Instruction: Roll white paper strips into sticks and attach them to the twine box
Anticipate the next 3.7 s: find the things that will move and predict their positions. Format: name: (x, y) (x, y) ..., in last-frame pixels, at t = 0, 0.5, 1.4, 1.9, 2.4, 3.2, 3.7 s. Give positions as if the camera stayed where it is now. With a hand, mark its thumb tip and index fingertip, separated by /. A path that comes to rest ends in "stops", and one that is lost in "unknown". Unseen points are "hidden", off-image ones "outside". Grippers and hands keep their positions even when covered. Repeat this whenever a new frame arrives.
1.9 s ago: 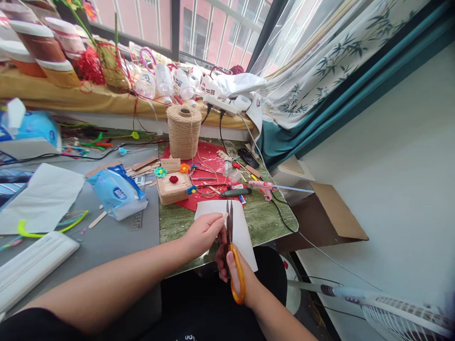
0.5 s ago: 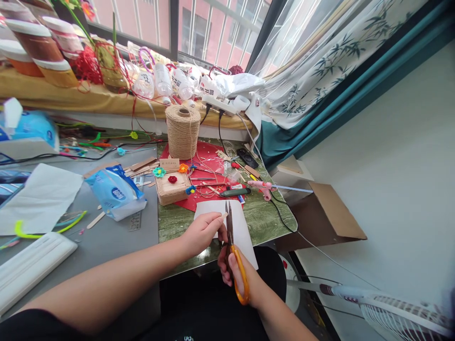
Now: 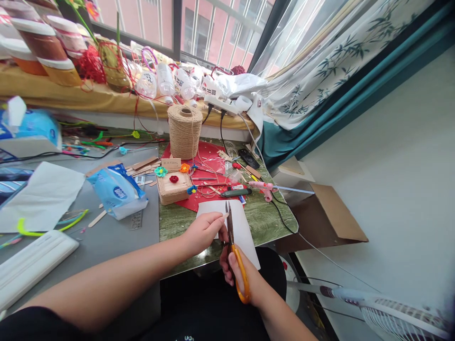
orange-handled scissors: (232, 251) (233, 249) (231, 250) (231, 249) (231, 249) (262, 232) (267, 231)
small wooden stick piece: (225, 216) (226, 218) (225, 217) (225, 218) (224, 217) (236, 239) (238, 230)
left hand: (228, 217)/(226, 237) (227, 221)/(227, 238) (226, 219)/(225, 238) (227, 219)/(226, 238) (228, 218)/(226, 238) (238, 239)/(229, 260) (237, 227)/(232, 232)
right hand: (229, 251)/(224, 260) (229, 248)/(222, 256) (227, 250)/(219, 254) (227, 251)/(221, 255) (225, 249)/(222, 256) (245, 237)/(247, 234) (243, 229)/(252, 230)

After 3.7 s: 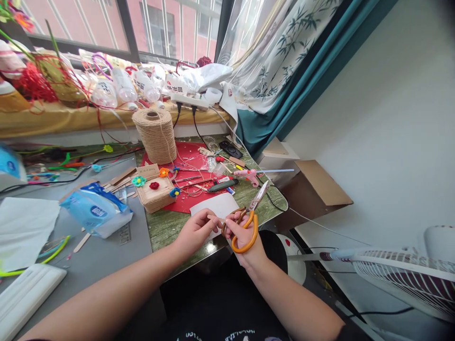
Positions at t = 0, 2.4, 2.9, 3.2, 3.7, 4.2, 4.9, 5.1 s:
orange-handled scissors: (249, 216) hidden hidden hidden (218, 239) (233, 223) (216, 246) (216, 244)
small wooden stick piece: (222, 222) (208, 213) (207, 213) (207, 212) (205, 211) (217, 230) (205, 215) (205, 213)
left hand: (220, 219)/(217, 225) (205, 211)/(209, 226) (204, 210)/(207, 226) (205, 209)/(207, 225) (204, 208)/(207, 224) (219, 226)/(211, 245) (199, 208)/(206, 218) (199, 208)/(206, 217)

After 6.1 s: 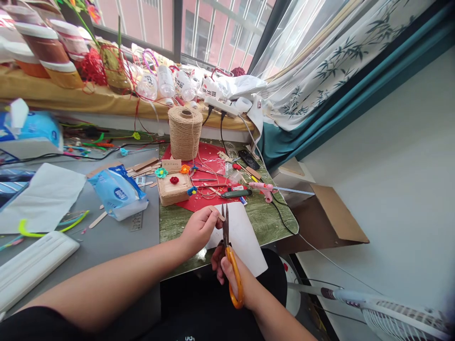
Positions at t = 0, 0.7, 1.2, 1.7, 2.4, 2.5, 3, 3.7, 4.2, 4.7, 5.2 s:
orange-handled scissors: (228, 250) (228, 248) (228, 251) (228, 251) (254, 229) (252, 229) (241, 215) (232, 214) (235, 207) stops
small wooden stick piece: (222, 218) (221, 217) (220, 216) (220, 217) (233, 227) (233, 229) (229, 216) (228, 223) (237, 214) hidden hidden
white paper sheet: (237, 235) (237, 235) (237, 235) (237, 235) (237, 235) (237, 235) (237, 235) (233, 240) (229, 241) stops
left hand: (218, 211)/(221, 223) (218, 210)/(221, 221) (217, 209)/(219, 221) (217, 209)/(219, 221) (229, 222)/(231, 233) (231, 225)/(232, 237) (225, 215)/(227, 223) (227, 220)/(226, 231) (231, 229)/(229, 233) (223, 247)/(224, 232) (223, 250)/(225, 231)

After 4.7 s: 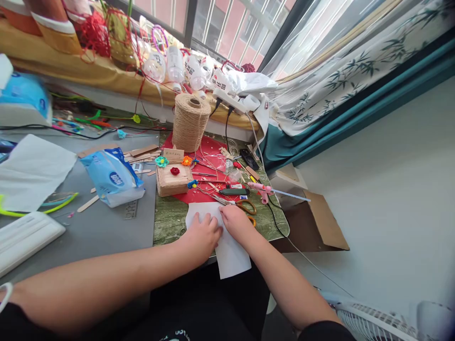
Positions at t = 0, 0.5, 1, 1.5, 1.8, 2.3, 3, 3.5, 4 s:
right hand: (221, 212)/(217, 212) (225, 221)/(225, 225) (223, 210)/(219, 209) (231, 230)/(228, 234) (227, 215)/(224, 216) (219, 221)/(218, 226) (234, 208)/(230, 209) (226, 211)/(223, 210) (220, 212)/(219, 214)

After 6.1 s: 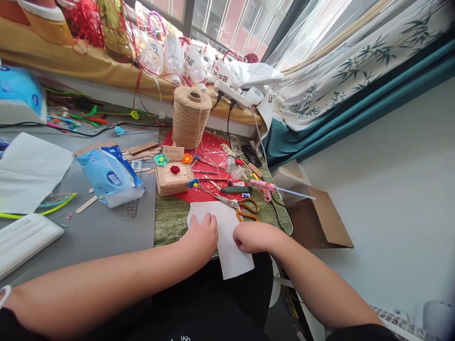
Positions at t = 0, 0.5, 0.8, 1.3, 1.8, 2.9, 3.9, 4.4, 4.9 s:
small wooden stick piece: hidden hidden hidden (235, 215) (235, 219) (234, 216) (220, 207) hidden hidden
left hand: (214, 245)/(218, 229) (214, 247)/(218, 228) (215, 247)/(217, 229) (231, 228)/(228, 219) (233, 220)/(232, 218) (231, 217)/(226, 216) (216, 220)/(218, 210) stops
right hand: (242, 240)/(240, 244) (222, 215)/(221, 217) (241, 243)/(240, 247) (240, 214)/(237, 214) (242, 219)/(235, 221) (239, 221)/(236, 219) (223, 209)/(222, 212) (229, 219)/(229, 225) (221, 206)/(222, 213)

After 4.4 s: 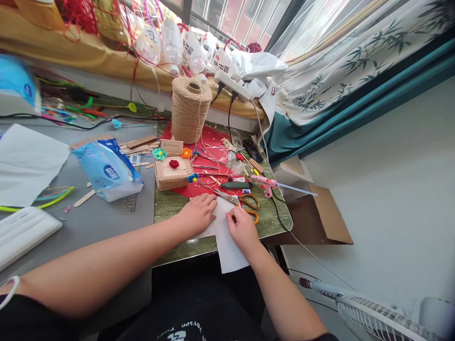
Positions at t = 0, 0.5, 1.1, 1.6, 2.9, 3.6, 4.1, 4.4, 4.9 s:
left hand: (215, 216)/(218, 206) (215, 216)/(217, 206) (216, 215)/(216, 207) (216, 215)/(217, 205) (230, 226)/(230, 225) (215, 209)/(214, 210) stops
right hand: (229, 215)/(229, 221) (221, 202)/(222, 209) (220, 200)/(222, 208) (227, 213)/(229, 223) (232, 218)/(234, 230) (223, 201)/(224, 209) (226, 216)/(229, 225) (239, 237)/(249, 241) (225, 207)/(227, 214)

